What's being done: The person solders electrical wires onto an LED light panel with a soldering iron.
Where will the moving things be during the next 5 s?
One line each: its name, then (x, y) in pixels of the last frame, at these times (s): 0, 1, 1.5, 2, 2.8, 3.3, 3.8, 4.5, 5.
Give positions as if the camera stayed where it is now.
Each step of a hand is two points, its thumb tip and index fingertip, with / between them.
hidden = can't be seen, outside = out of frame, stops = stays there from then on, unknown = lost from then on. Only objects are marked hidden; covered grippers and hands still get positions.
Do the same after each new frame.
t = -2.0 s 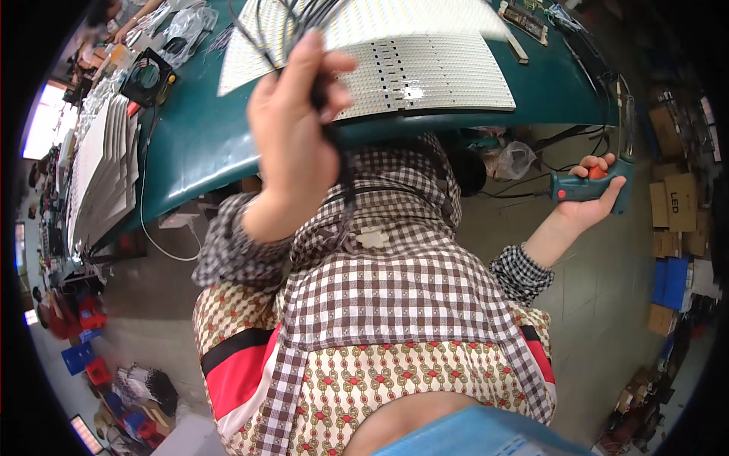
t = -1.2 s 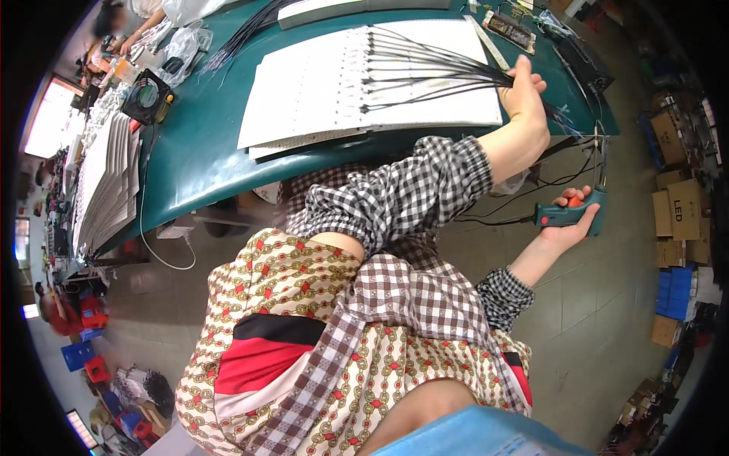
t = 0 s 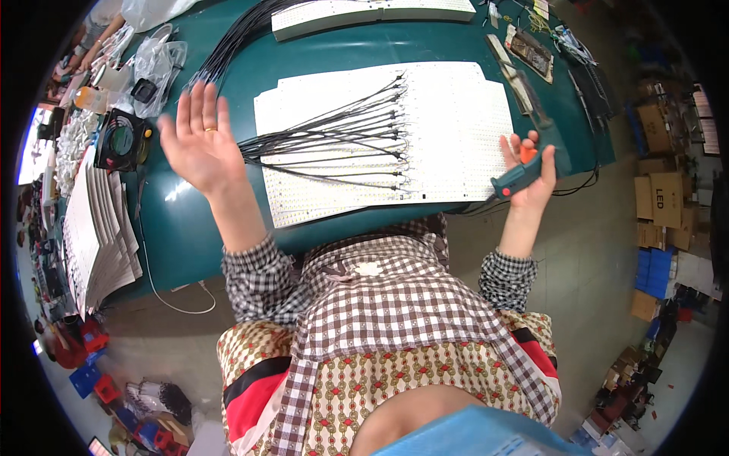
green soldering gun: (540, 163) (568, 180) (666, 276) hidden (530, 189) (518, 190) (508, 201) (511, 216) (507, 213)
left hand: (172, 120)/(198, 86) (364, 131)/(355, 118) (361, 125)/(358, 124) (374, 122)/(367, 119) (381, 134)/(377, 133) (387, 134)/(381, 132) (387, 132)/(380, 128) (377, 150)/(372, 150) (382, 147)/(377, 144)
right hand: (550, 148)/(530, 135) (569, 184)/(546, 167) (670, 275)/(662, 257) unknown

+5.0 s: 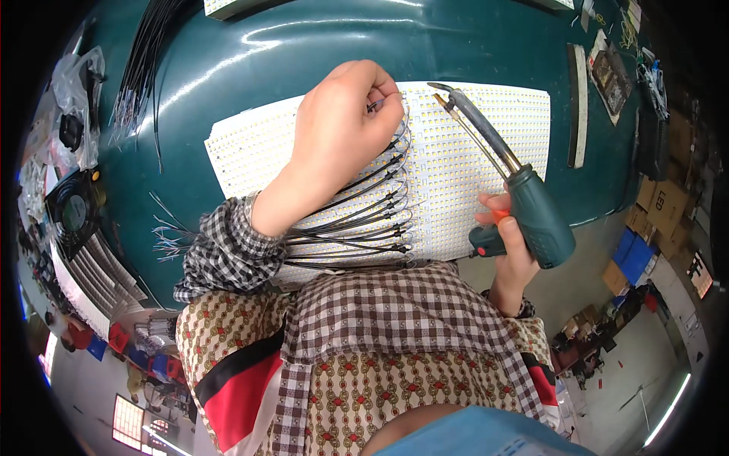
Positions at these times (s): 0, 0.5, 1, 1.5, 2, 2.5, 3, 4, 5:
green soldering gun: (538, 214) (530, 215) (545, 216) (555, 203) (556, 206) (556, 209) (542, 213) (533, 208) (518, 211)
left hand: (393, 101)/(387, 96) (394, 101)/(386, 96) (387, 107)/(373, 84) (97, 104)/(88, 116) (73, 134)/(80, 116) (76, 110)/(79, 102) (377, 100)/(362, 82) (379, 96)/(373, 93) (379, 100)/(372, 97)
right hand: (504, 216)/(506, 181) (488, 221)/(492, 191) (513, 221)/(514, 190) (535, 210)/(533, 173) (537, 210)/(533, 175) (529, 212)/(526, 179) (514, 214)/(510, 181) (498, 212)/(497, 181) (478, 218)/(476, 205)

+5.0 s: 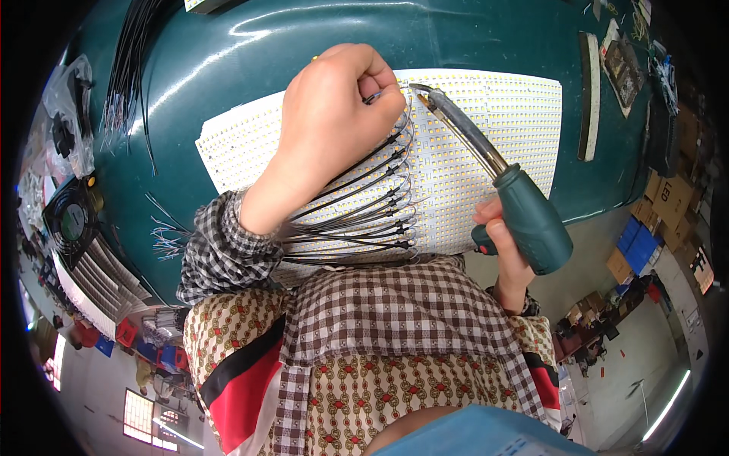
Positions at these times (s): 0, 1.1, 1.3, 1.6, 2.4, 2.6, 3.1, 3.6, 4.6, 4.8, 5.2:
green soldering gun: (530, 214) (534, 220) (538, 220) (548, 214) (548, 222) (542, 224) (527, 227) (521, 227) (517, 226) (525, 230) (528, 230)
left hand: (385, 93)/(377, 90) (386, 94)/(378, 91) (384, 94)/(377, 89) (402, 132)/(387, 111) (385, 96)/(377, 88) (384, 96)/(378, 89) (390, 103)/(381, 100) (391, 107)/(383, 105) (390, 108)/(382, 105) (390, 108)/(383, 105) (397, 115)/(385, 106)
right hand: (489, 220)/(487, 204) (492, 223)/(492, 205) (494, 225)/(491, 208) (510, 220)/(509, 187) (512, 225)/(513, 185) (505, 228)/(510, 186) (488, 230)/(486, 213) (483, 227)/(481, 217) (478, 228)/(478, 217) (485, 230)/(483, 219) (490, 231)/(485, 217)

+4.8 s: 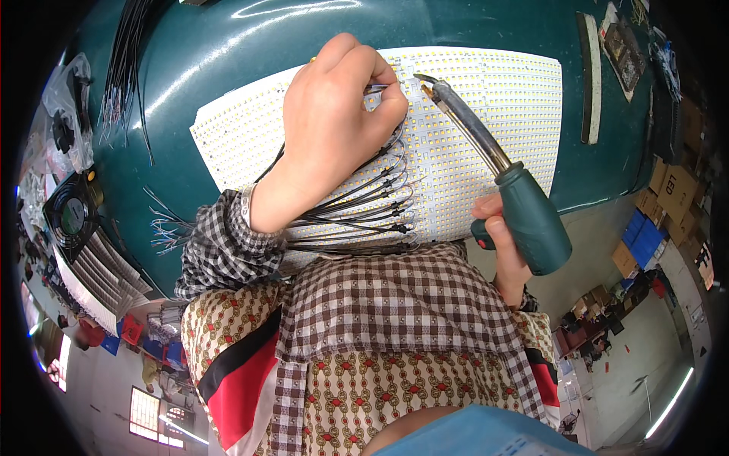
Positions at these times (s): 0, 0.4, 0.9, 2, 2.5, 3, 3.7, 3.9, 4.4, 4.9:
green soldering gun: (531, 215) (534, 216) (551, 215) (542, 219) (528, 222) (518, 221) (522, 225) (522, 225) (535, 220) (536, 218)
left hand: (387, 89)/(378, 86) (393, 95)/(380, 86) (376, 106)/(373, 99) (390, 105)/(382, 102) (386, 101)/(379, 100) (389, 102)/(380, 100) (389, 102)/(380, 100) (388, 102)/(379, 100) (376, 159)/(367, 139) (390, 111)/(378, 107)
right hand: (488, 215)/(486, 204) (494, 217)/(489, 202) (512, 216)/(514, 180) (501, 220)/(504, 182) (489, 224)/(486, 205) (463, 229)/(487, 195) (467, 231)/(491, 199) (465, 231)/(496, 192) (493, 222)/(488, 208) (495, 216)/(498, 186)

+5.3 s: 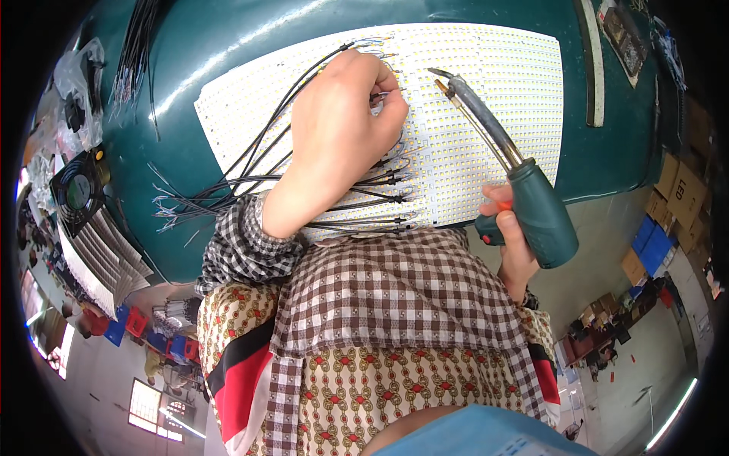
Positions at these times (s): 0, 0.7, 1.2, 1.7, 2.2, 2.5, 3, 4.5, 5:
green soldering gun: (541, 211) (526, 221) (522, 224) (532, 226) (542, 211) (544, 211) (543, 214) (524, 228) (521, 229)
left hand: (390, 92)/(382, 86) (395, 97)/(386, 95) (395, 100)/(386, 99) (392, 101)/(384, 101) (384, 128)/(377, 117) (384, 109)/(381, 101) (397, 106)/(390, 102) unknown
right hand: (500, 210)/(498, 188) (488, 221)/(486, 211) (485, 223)/(485, 212) (494, 226)/(490, 212) (501, 211)/(501, 184) (506, 210)/(504, 182) (506, 213)/(505, 184) (477, 231)/(487, 214) (474, 232)/(485, 211)

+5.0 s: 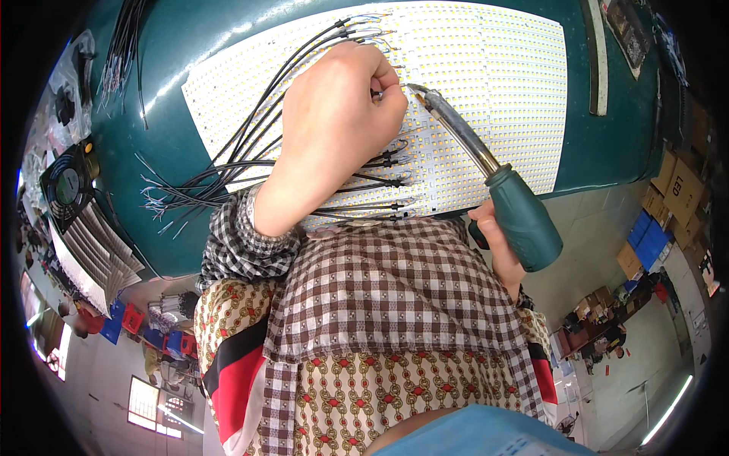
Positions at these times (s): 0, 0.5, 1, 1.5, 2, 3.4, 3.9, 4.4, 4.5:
green soldering gun: (522, 215) (530, 216) (549, 198) (545, 204) (540, 208) (520, 212) stops
left hand: (388, 89)/(380, 88) (388, 88)/(380, 89) (374, 115)/(372, 102) (374, 90)/(371, 86) (380, 94)/(374, 88) (384, 88)/(377, 87) stops
right hand: (472, 218)/(484, 196) (490, 216)/(486, 203) (508, 196)/(509, 164) (506, 200)/(509, 167) (499, 206)/(499, 175) (478, 209)/(476, 201) stops

